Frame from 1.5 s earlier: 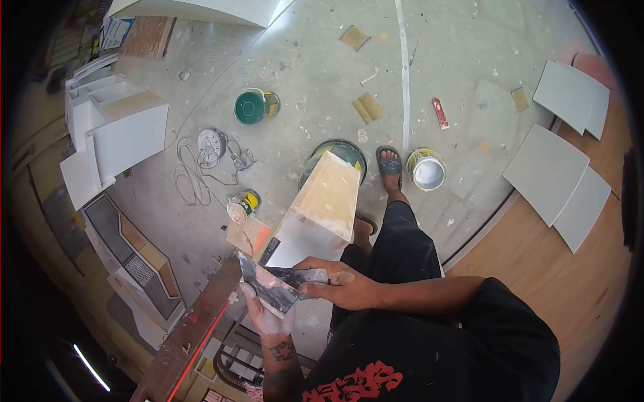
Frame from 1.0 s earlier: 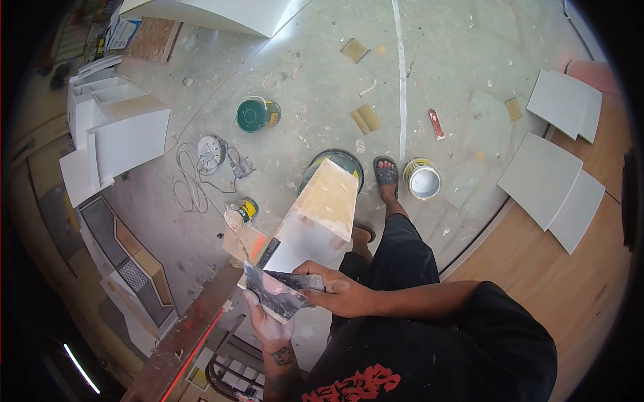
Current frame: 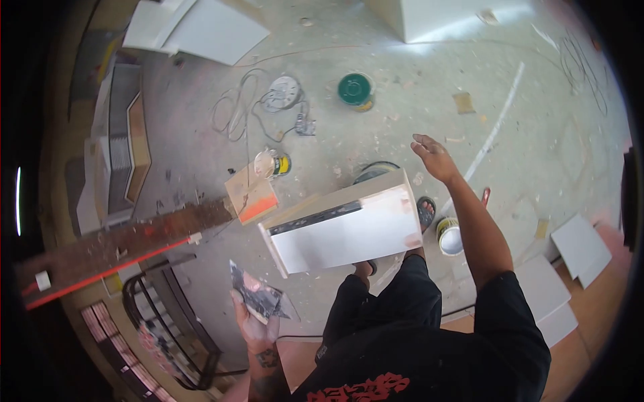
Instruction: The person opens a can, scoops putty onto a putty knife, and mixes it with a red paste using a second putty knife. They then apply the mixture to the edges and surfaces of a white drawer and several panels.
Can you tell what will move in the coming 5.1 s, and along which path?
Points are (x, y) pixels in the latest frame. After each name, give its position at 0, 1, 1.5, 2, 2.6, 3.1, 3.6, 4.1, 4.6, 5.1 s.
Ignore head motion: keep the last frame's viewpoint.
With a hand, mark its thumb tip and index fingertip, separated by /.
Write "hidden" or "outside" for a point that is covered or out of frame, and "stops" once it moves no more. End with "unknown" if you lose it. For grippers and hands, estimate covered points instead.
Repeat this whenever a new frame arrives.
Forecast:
dark putty knife with pink putty: (254, 291) (225, 300) (226, 299) (212, 286) (244, 304) (244, 278) (270, 265) (277, 272) (269, 279) (260, 279)
gray smeared putty knife: (281, 306) (231, 303) (226, 299) (221, 295) (254, 311) (268, 296) (284, 279) (291, 286) (285, 293) (275, 291)
white drawer with black slide rail: (344, 224) (311, 228) (312, 224) (285, 195) (299, 151) (344, 148) (400, 153) (374, 195) (374, 197) (355, 213)
left hand: (230, 293)/(247, 281) (219, 305)/(224, 297) (218, 305)/(223, 296) (203, 287)/(208, 278) (230, 307)/(239, 298) (227, 276)/(241, 270) (253, 261)/(267, 257) (259, 268)/(273, 264) (249, 276)/(264, 271) (243, 275)/(256, 271)
right hand: (412, 147)/(412, 138) (284, 217)/(296, 200) (290, 213)/(303, 200) (255, 200)/(288, 177) (299, 156)/(310, 159) (355, 177)/(358, 171) (422, 239)/(427, 222) (415, 242)/(408, 240) (412, 256)/(417, 241) (357, 293)/(359, 285)

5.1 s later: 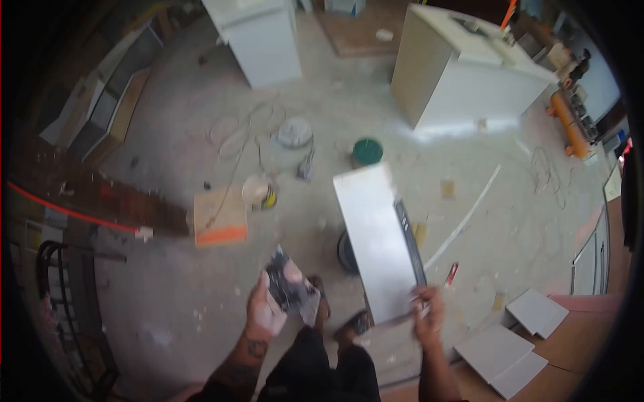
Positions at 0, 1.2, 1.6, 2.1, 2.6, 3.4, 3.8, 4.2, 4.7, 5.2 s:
dark putty knife with pink putty: (287, 284) (326, 340) (296, 370) (206, 305) (152, 140) (107, 142) (149, 69) outside outside hidden
gray smeared putty knife: (307, 303) (373, 344) (398, 337) (385, 318) (269, 211) (210, 134) (273, 85) (501, 157) (518, 307) outside
left hand: (261, 275)/(285, 272) (279, 325)/(326, 318) (237, 364)/(287, 351) (152, 291)/(188, 276) (134, 137)/(152, 124) (98, 145)/(107, 131) (138, 69)/(148, 61) outside outside outside
right hand: (416, 302)/(419, 293) (374, 372)/(359, 364) (410, 359)/(394, 354) (397, 337)/(384, 334) (268, 227)/(268, 226) (212, 139)/(216, 147) (281, 84)/(280, 95) (496, 164)/(495, 168) (521, 315)/(514, 331) outside

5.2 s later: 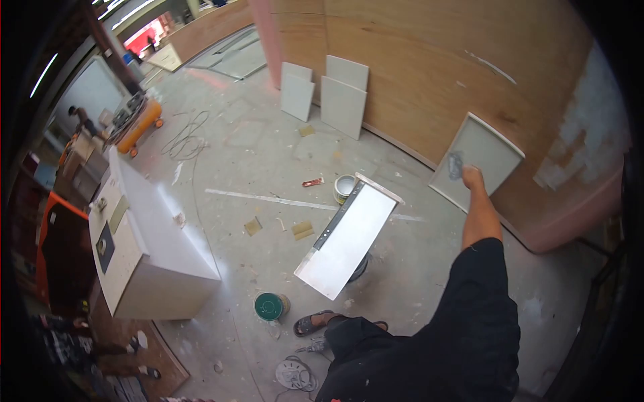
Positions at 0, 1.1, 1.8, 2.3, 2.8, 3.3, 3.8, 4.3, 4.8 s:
gray smeared putty knife: (456, 166) (235, 165) (267, 326) (273, 320) (248, 324) (179, 340) (144, 366) (116, 344) (104, 349)
left hand: outside/(175, 400) outside outside outside outside outside outside outside unknown
right hand: (462, 165)/(465, 168) (250, 156)/(250, 159) (265, 318)/(257, 318) (276, 319)/(268, 319) (248, 322)/(240, 314) (179, 340)/(178, 334) (144, 365)/(144, 363) (115, 342)/(116, 341) (102, 348)/(104, 346)

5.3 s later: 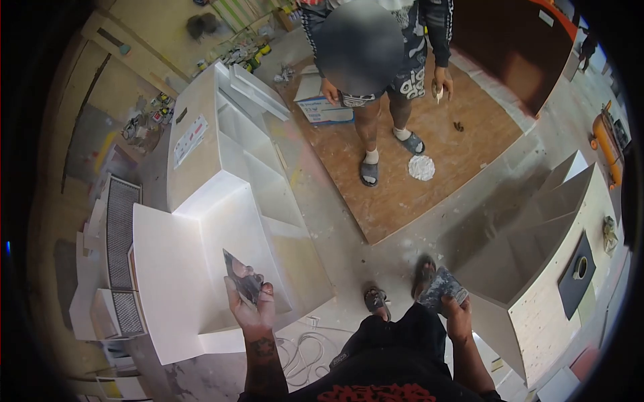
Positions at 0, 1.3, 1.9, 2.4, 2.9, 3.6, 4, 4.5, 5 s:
dark putty knife with pink putty: (243, 277) (246, 272) (215, 339) (216, 335) (214, 329) (250, 294) (255, 292) (256, 300) (241, 313)
gray smeared putty knife: (442, 291) (437, 237) (371, 321) (386, 309) (429, 268) (501, 266) (515, 272) hidden hidden
left hand: (225, 278)/(236, 266) (243, 274)/(241, 247) (207, 339)/(207, 319) (203, 336)/(209, 324) (206, 330)/(209, 313) (236, 295)/(249, 280) (238, 293)/(242, 272) (237, 301)/(244, 281) (235, 310)/(230, 288)
right hand: (445, 296)/(443, 286) (446, 240)/(442, 238) (373, 329)/(376, 319) (388, 315)/(388, 310) (428, 273)/(435, 264) (493, 261)/(496, 264) (505, 263)/(509, 269) (447, 240)/(454, 238) (480, 237)/(487, 241)

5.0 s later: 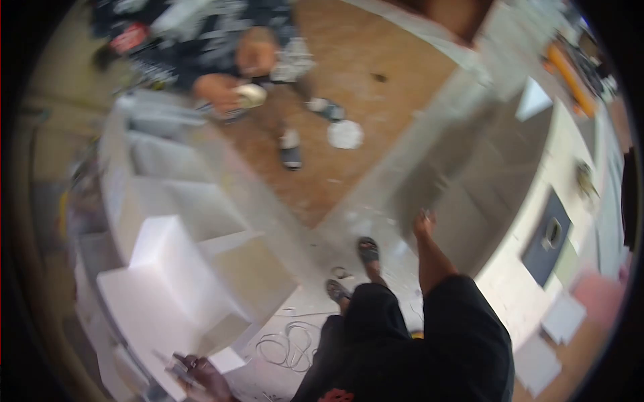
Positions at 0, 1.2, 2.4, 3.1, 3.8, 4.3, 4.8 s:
dark putty knife with pink putty: (179, 371) (175, 316) (208, 341) outside outside outside outside
gray smeared putty knife: hidden (448, 193) hidden (414, 343) outside outside outside
left hand: (174, 371)/(165, 354) (165, 318)/(174, 313) (195, 336)/(201, 327) outside outside outside outside
right hand: (420, 209)/(431, 209) (444, 191)/(460, 189) unknown

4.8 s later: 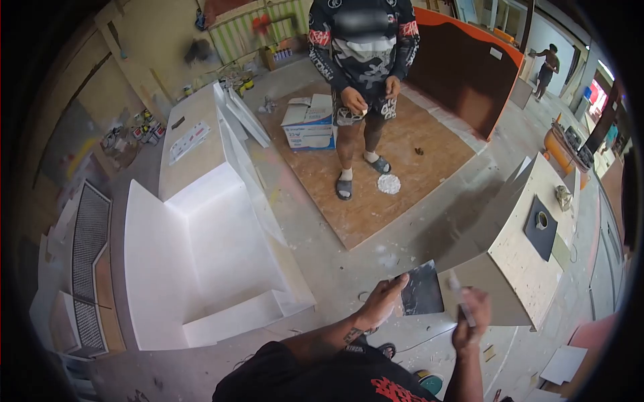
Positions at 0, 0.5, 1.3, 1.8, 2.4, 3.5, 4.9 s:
dark putty knife with pink putty: (420, 289) (418, 278) (429, 259) (449, 253) (517, 342) hidden hidden
gray smeared putty knife: (461, 298) (437, 289) (462, 336) (455, 358) outside hidden hidden
left hand: (402, 274)/(397, 298) (405, 264)/(421, 267) (412, 244)/(429, 245) (441, 240)/(451, 239) (525, 330)/(526, 333) unknown
right hand: (458, 307)/(463, 292) (438, 306)/(437, 287) (459, 345)/(465, 332) (448, 367)/(455, 358) outside unknown

